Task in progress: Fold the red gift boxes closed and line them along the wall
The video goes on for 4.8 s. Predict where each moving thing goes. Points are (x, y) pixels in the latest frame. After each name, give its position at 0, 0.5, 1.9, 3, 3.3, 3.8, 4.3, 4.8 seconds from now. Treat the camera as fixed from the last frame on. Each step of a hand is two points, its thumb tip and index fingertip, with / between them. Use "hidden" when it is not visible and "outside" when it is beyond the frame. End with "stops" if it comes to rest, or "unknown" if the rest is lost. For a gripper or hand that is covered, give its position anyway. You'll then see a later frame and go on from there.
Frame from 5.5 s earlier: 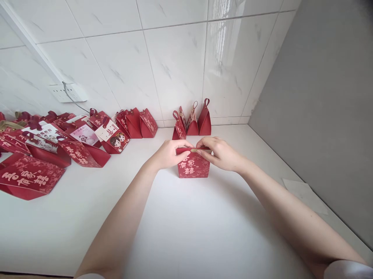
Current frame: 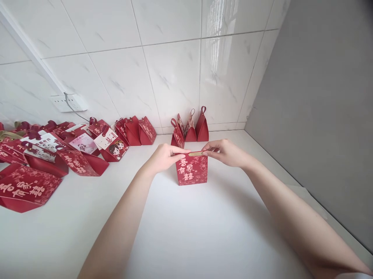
left hand: (185, 156)/(191, 150) (191, 150)/(187, 157) (187, 176)/(183, 177) (189, 176)/(186, 166) (181, 161)/(184, 174) (187, 171)/(186, 157) (195, 183)/(194, 163) (193, 177)/(194, 164)
right hand: (204, 152)/(203, 156) (198, 158)/(199, 156) (204, 170)/(202, 161) (202, 169)/(197, 168) (208, 161)/(204, 152) (199, 175)/(196, 159) (198, 182)/(193, 169) (198, 181)/(194, 169)

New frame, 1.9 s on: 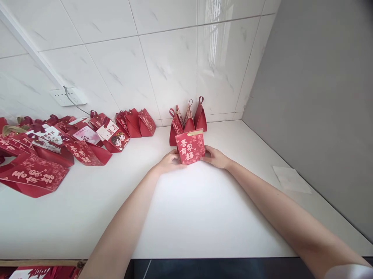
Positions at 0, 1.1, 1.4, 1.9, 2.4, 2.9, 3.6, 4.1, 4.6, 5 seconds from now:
red gift box with gold ribbon: (191, 147) (189, 150) (190, 152) (191, 157) (190, 157) (190, 158) (192, 156) (190, 150) stops
left hand: (184, 161)/(181, 163) (186, 161)/(184, 153) (179, 148)/(182, 160) (184, 156)/(183, 144) (192, 168)/(191, 150) (190, 162)/(192, 151) (184, 151)/(182, 157) (183, 159)/(183, 151) (183, 161)/(183, 155) (183, 157)/(183, 154)
right hand: (201, 156)/(199, 149) (198, 154)/(194, 154) (204, 146)/(200, 139) (196, 159)/(192, 145) (194, 165)/(190, 154) (195, 165)/(191, 154) (203, 149)/(208, 158) (201, 159)/(200, 156) (201, 159)/(196, 156) (203, 157)/(202, 155)

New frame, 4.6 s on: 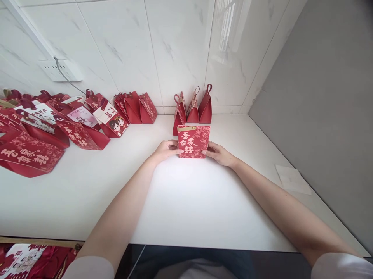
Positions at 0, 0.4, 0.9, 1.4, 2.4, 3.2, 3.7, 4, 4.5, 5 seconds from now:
left hand: (184, 152)/(184, 146) (184, 149)/(185, 145) (184, 154)/(183, 150) (190, 160)/(185, 134) (188, 150)/(185, 135) (181, 140)/(183, 136) (182, 139)/(182, 136) (182, 140)/(183, 136) (184, 144)/(185, 139) (182, 141)/(183, 137)
right hand: (204, 152)/(198, 148) (206, 150)/(204, 147) (206, 153)/(206, 152) (201, 157)/(209, 160) (208, 143)/(207, 134) (208, 142)/(203, 141) unknown

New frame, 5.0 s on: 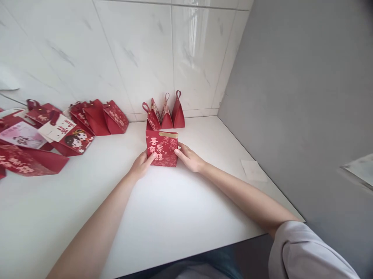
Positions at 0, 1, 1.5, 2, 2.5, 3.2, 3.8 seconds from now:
red gift box with gold ribbon: (162, 148) (162, 148) (163, 149) (159, 167) (166, 149) (167, 164) (159, 153)
left hand: (156, 153)/(157, 148) (156, 154)/(157, 149) (150, 153)/(154, 148) (147, 153)/(153, 145) (144, 155)/(162, 155) (151, 155)/(159, 150) (157, 158)/(151, 144)
right hand: (176, 151)/(177, 143) (228, 156)/(234, 146) (192, 153)/(196, 142) (173, 164)/(170, 149) (172, 159)/(169, 158) (179, 153)/(181, 141) (172, 164)/(173, 160)

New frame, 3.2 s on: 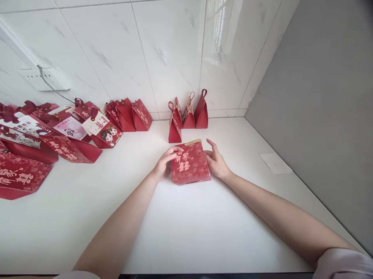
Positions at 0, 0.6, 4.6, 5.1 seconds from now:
red gift box with gold ribbon: (190, 163) (182, 151) hidden hidden
left hand: (175, 152)/(182, 148) (180, 155)/(174, 141) (48, 207)/(45, 213) (182, 134)/(165, 126)
right hand: (202, 153)/(205, 140) (196, 163)/(196, 159) (187, 179)/(186, 184) (189, 179)/(187, 182)

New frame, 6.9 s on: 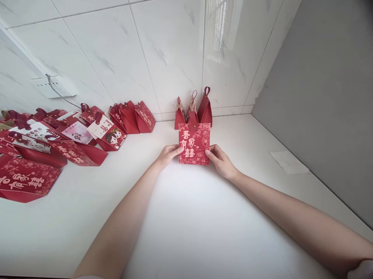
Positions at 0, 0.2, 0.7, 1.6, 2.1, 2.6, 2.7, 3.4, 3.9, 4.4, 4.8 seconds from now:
red gift box with red ribbon: (194, 144) (194, 143) (193, 143) (196, 150) (196, 149) (196, 150) (196, 149) (195, 148) (193, 145) (186, 140) (187, 141)
left hand: (184, 148)/(188, 147) (184, 147)/(188, 146) (179, 143)/(185, 151) (181, 147)/(184, 157) (180, 147)/(183, 157) (182, 151)/(179, 159) (182, 152)/(180, 158) (180, 145)/(182, 144) (197, 162)/(184, 135) (179, 140)/(191, 141) (182, 143)/(182, 136)
right hand: (207, 150)/(207, 152) (204, 154)/(205, 143) (199, 163)/(200, 144) (211, 148)/(211, 160) (211, 148)/(211, 160) (218, 145)/(211, 162) (219, 145)/(211, 162) (207, 153)/(207, 149) (204, 163)/(197, 149) (202, 171)/(192, 153) (203, 169)/(193, 153)

